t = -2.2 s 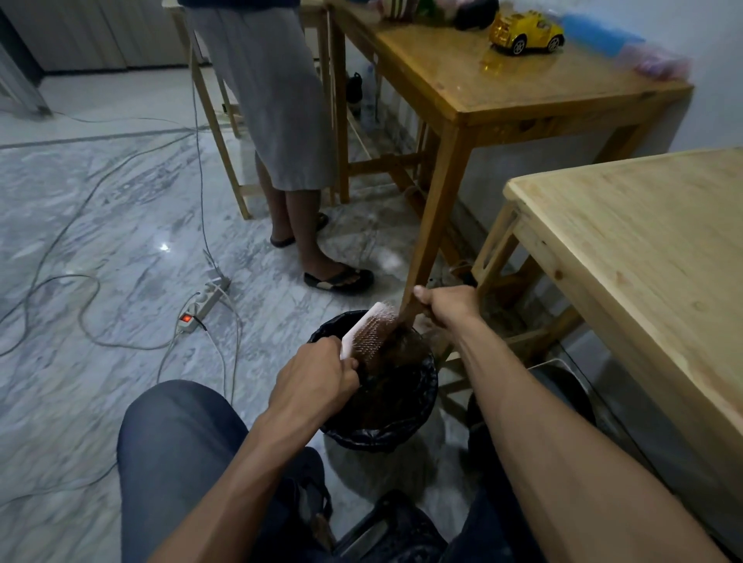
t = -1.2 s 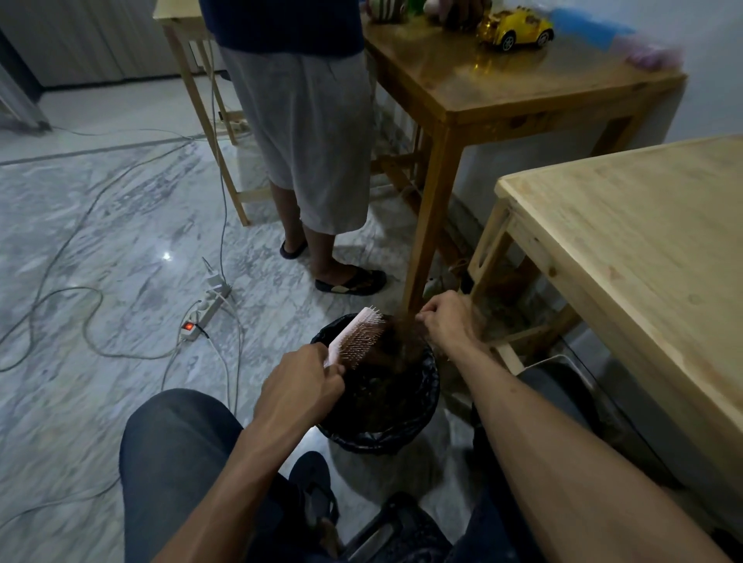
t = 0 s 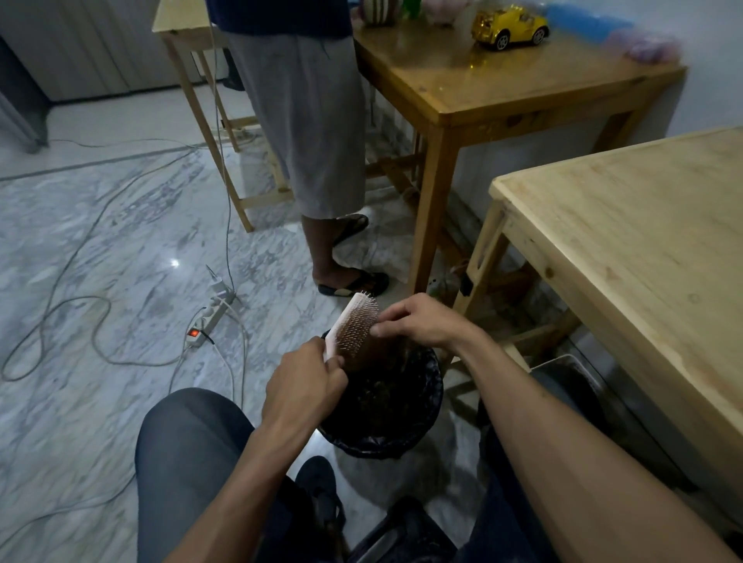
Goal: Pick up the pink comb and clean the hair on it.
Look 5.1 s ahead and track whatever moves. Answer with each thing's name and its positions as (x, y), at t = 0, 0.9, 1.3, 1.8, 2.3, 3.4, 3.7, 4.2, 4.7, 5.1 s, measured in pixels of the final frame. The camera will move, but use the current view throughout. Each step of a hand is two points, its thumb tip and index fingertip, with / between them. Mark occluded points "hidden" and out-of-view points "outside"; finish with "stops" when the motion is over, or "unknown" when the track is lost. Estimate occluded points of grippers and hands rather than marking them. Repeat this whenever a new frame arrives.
pink comb: (345, 333) (327, 323) (331, 312) (357, 313) (338, 266) (340, 323) (319, 316) (327, 318) (331, 314) (310, 316)
clump of brown hair: (378, 351) (363, 340) (360, 349) (379, 327) (371, 382) (371, 404) stops
small tuft of brown hair: hidden hidden hidden hidden (345, 262) (350, 322) (324, 319) (337, 322) (334, 316) (351, 329)
left hand: (334, 350)/(324, 360) (319, 344)/(311, 357) (327, 333)/(321, 354) (354, 334)/(354, 350) (338, 291)/(335, 312) (341, 343)/(339, 351) (322, 336)/(311, 359) (325, 342)/(323, 361) (326, 337)/(330, 347) (307, 338)/(307, 354)
right hand: (368, 331)/(370, 321) (401, 334)/(384, 309) (367, 329)/(365, 333) (353, 348)/(369, 298) (381, 364)/(393, 345) (359, 314)/(362, 327) (388, 308)/(386, 318) (355, 317)/(354, 322) (362, 298)/(361, 312) (388, 329)/(391, 332)

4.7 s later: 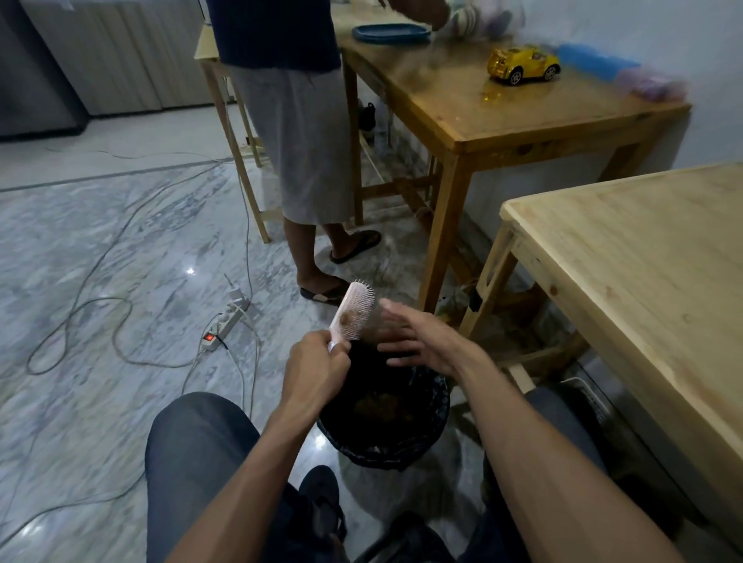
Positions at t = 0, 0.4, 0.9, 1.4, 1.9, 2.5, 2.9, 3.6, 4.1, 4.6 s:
pink comb: (347, 320) (327, 322) (351, 324) (353, 319) (368, 323) (338, 307) (373, 317) (346, 299) (376, 312) (341, 300)
small tuft of brown hair: (351, 323) (365, 336) (373, 358) (371, 346) (377, 358) (376, 357) (366, 358) (369, 356) (372, 361) (379, 382)
left hand: (342, 342)/(345, 351) (324, 342)/(323, 357) (346, 343)/(341, 345) (346, 340)/(342, 340) (347, 348)/(354, 341) (319, 337)/(324, 327) (348, 344)/(358, 321) (329, 343)/(327, 307) (351, 344)/(361, 311) (319, 347)/(321, 308)
right hand: (377, 307)/(375, 321) (400, 339)/(402, 342) (364, 333)/(374, 345) (376, 296)/(390, 291) (377, 316)/(373, 312) (400, 331)/(392, 331) (370, 328)/(363, 322) (386, 350)/(383, 356) (370, 342)/(352, 322) (378, 339)/(375, 344)

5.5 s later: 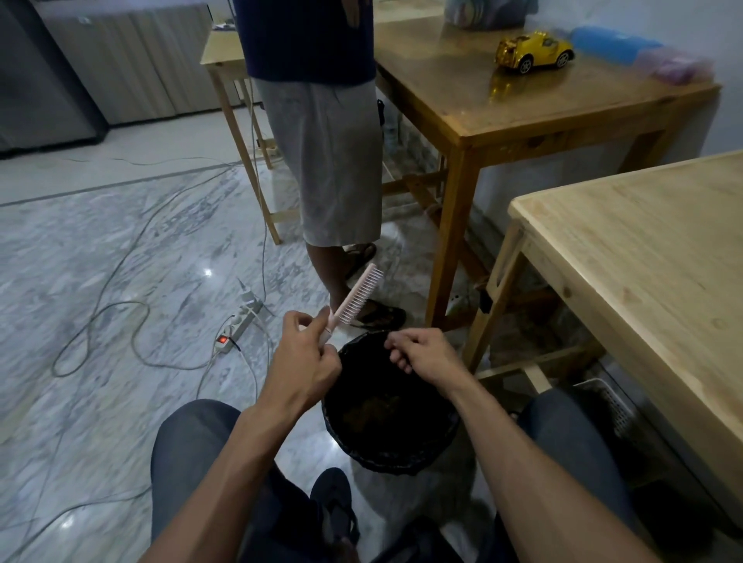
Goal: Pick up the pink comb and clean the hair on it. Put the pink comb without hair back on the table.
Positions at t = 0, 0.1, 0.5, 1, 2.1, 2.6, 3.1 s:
pink comb: (349, 304) (342, 299) (360, 327) (375, 327) outside outside outside
left hand: (328, 337)/(328, 301) (320, 338)/(322, 301) (346, 349)/(353, 341) (365, 366)/(370, 363) outside outside outside
right hand: (394, 334)/(386, 349) (409, 342)/(399, 352) (383, 318)/(374, 315) (391, 300)/(396, 291) outside outside outside

